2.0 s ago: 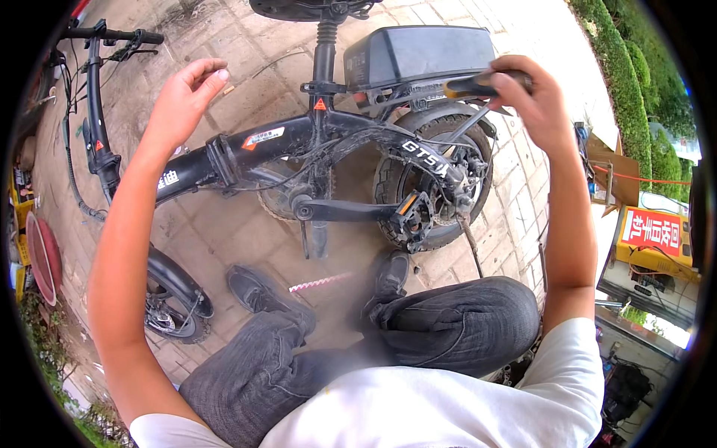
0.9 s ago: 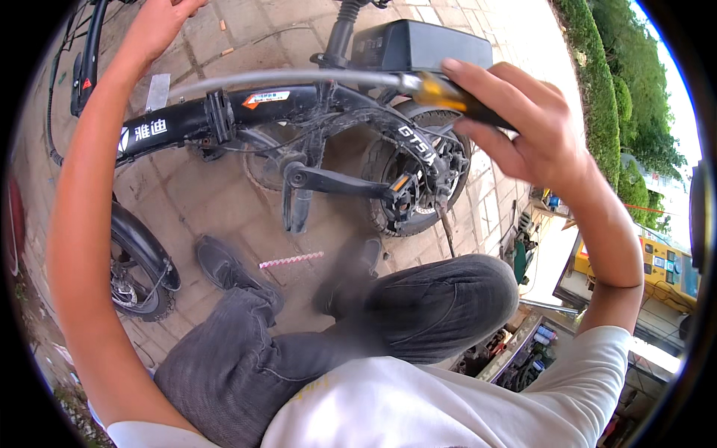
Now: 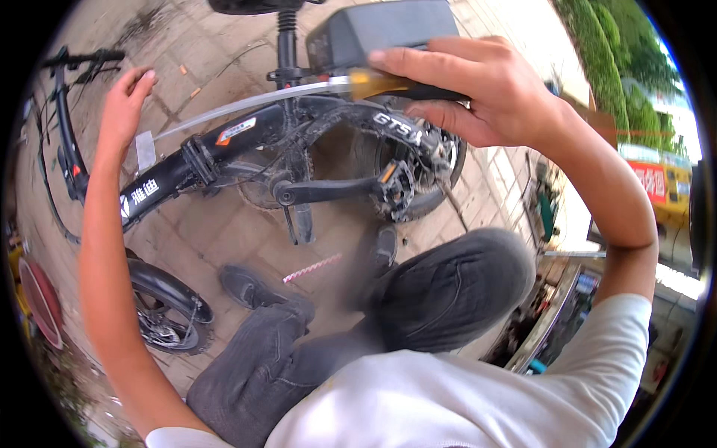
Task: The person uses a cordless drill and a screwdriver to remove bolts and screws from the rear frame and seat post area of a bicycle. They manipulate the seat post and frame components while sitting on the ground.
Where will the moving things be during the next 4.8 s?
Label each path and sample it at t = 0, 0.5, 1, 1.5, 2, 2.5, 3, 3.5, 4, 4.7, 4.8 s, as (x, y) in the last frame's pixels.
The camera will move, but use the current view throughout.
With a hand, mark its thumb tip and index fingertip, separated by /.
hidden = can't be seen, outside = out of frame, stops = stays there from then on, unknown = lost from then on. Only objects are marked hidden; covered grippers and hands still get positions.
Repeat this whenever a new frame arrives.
screwdriver with black and amber handle: (350, 83) (377, 65) (444, 76) (403, 95) (407, 98) (364, 70) (312, 40) (255, 6) (278, 14) (319, 32) (233, 21)
teal cordless drill: hidden hidden hidden hidden hidden hidden hidden hidden (321, 368) (434, 337) (456, 328)
left hand: (151, 73)/(152, 70) (146, 82)/(147, 80) (165, 90)/(164, 86) (191, 91)/(188, 86) (203, 89)/(200, 85) (279, 89)/(283, 64) (351, 37)/outside outside outside (429, 30)/(410, 25) (466, 18)/outside
right hand: (421, 101)/(391, 77) (428, 84)/(408, 64) (487, 111)/(475, 86) (451, 120)/(442, 108) (445, 118)/(440, 111) (395, 92)/(398, 57) (539, 164)/(543, 149) (381, 336)/(391, 341) (326, 379)/(327, 384) (368, 354)/(373, 355) (385, 352)/(390, 352)

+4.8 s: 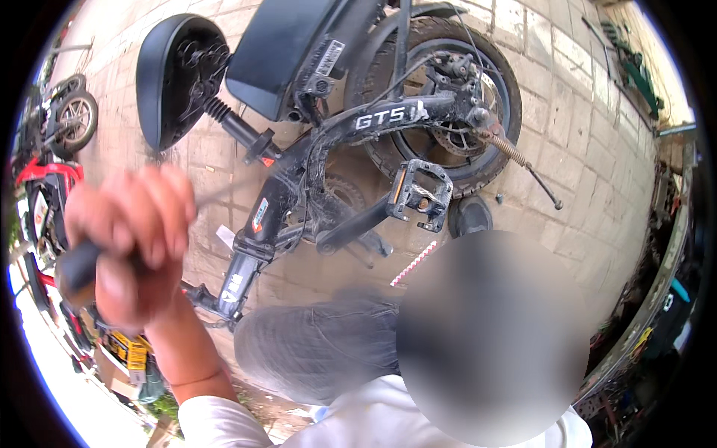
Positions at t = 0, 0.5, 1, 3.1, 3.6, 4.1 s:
screwdriver with black and amber handle: (151, 233) (309, 274) (315, 255) (295, 294) stops
teal cordless drill: (571, 294) (685, 188) (381, 56) (369, 49) (363, 67) (317, 117)
left hand: (115, 287)/(117, 240) (324, 271)/(318, 269) (335, 251)/(320, 249) (135, 202)/(126, 144) (143, 109)/(163, 89) (155, 105)/(170, 97)
right hand: (523, 310)/(530, 307) (669, 220)/(680, 198) (403, 112)/(385, 52) (404, 129)/(343, 105) (373, 126)/(374, 92) (325, 154)/(297, 72)

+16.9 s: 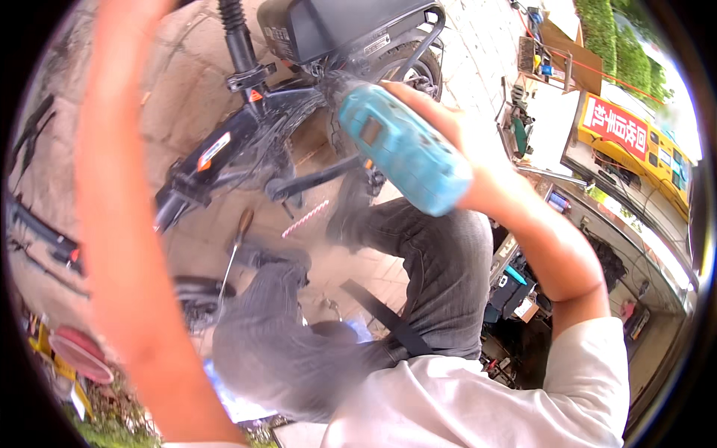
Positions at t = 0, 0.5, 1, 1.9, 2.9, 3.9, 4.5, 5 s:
teal cordless drill: (401, 146) (383, 120) (368, 117) (370, 120) (369, 123) (369, 105) (370, 118) (374, 118)
left hand: outside (411, 100)/(387, 101) (389, 103)/(364, 96) (392, 112)/(370, 103) (389, 114)/(371, 107) (391, 70)/(370, 85) (388, 102)/(369, 99) (398, 111)/(383, 105)
right hand: (402, 159)/(392, 86) (364, 166)/(368, 103) (354, 162)/(352, 96) (355, 165)/(354, 101) (350, 167)/(352, 102) (355, 155)/(354, 89) (354, 164)/(353, 98) (355, 166)/(354, 108)

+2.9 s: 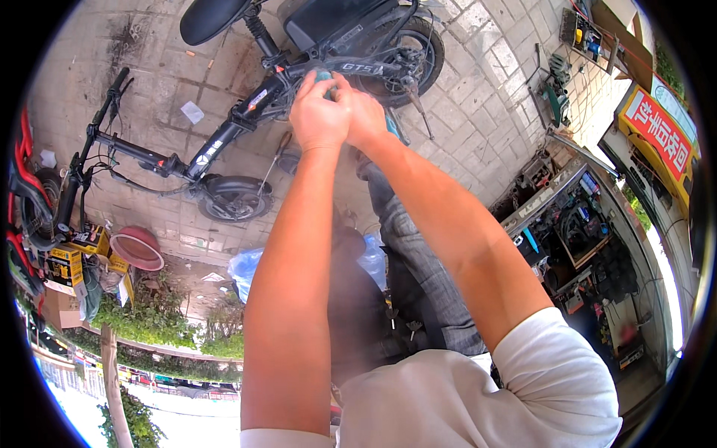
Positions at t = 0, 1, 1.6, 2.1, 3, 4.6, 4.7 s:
left hand: (337, 88)/(332, 82) (330, 67)/(326, 72) (334, 82)/(331, 78) (345, 85)/(341, 80) (340, 72)/(335, 72) stops

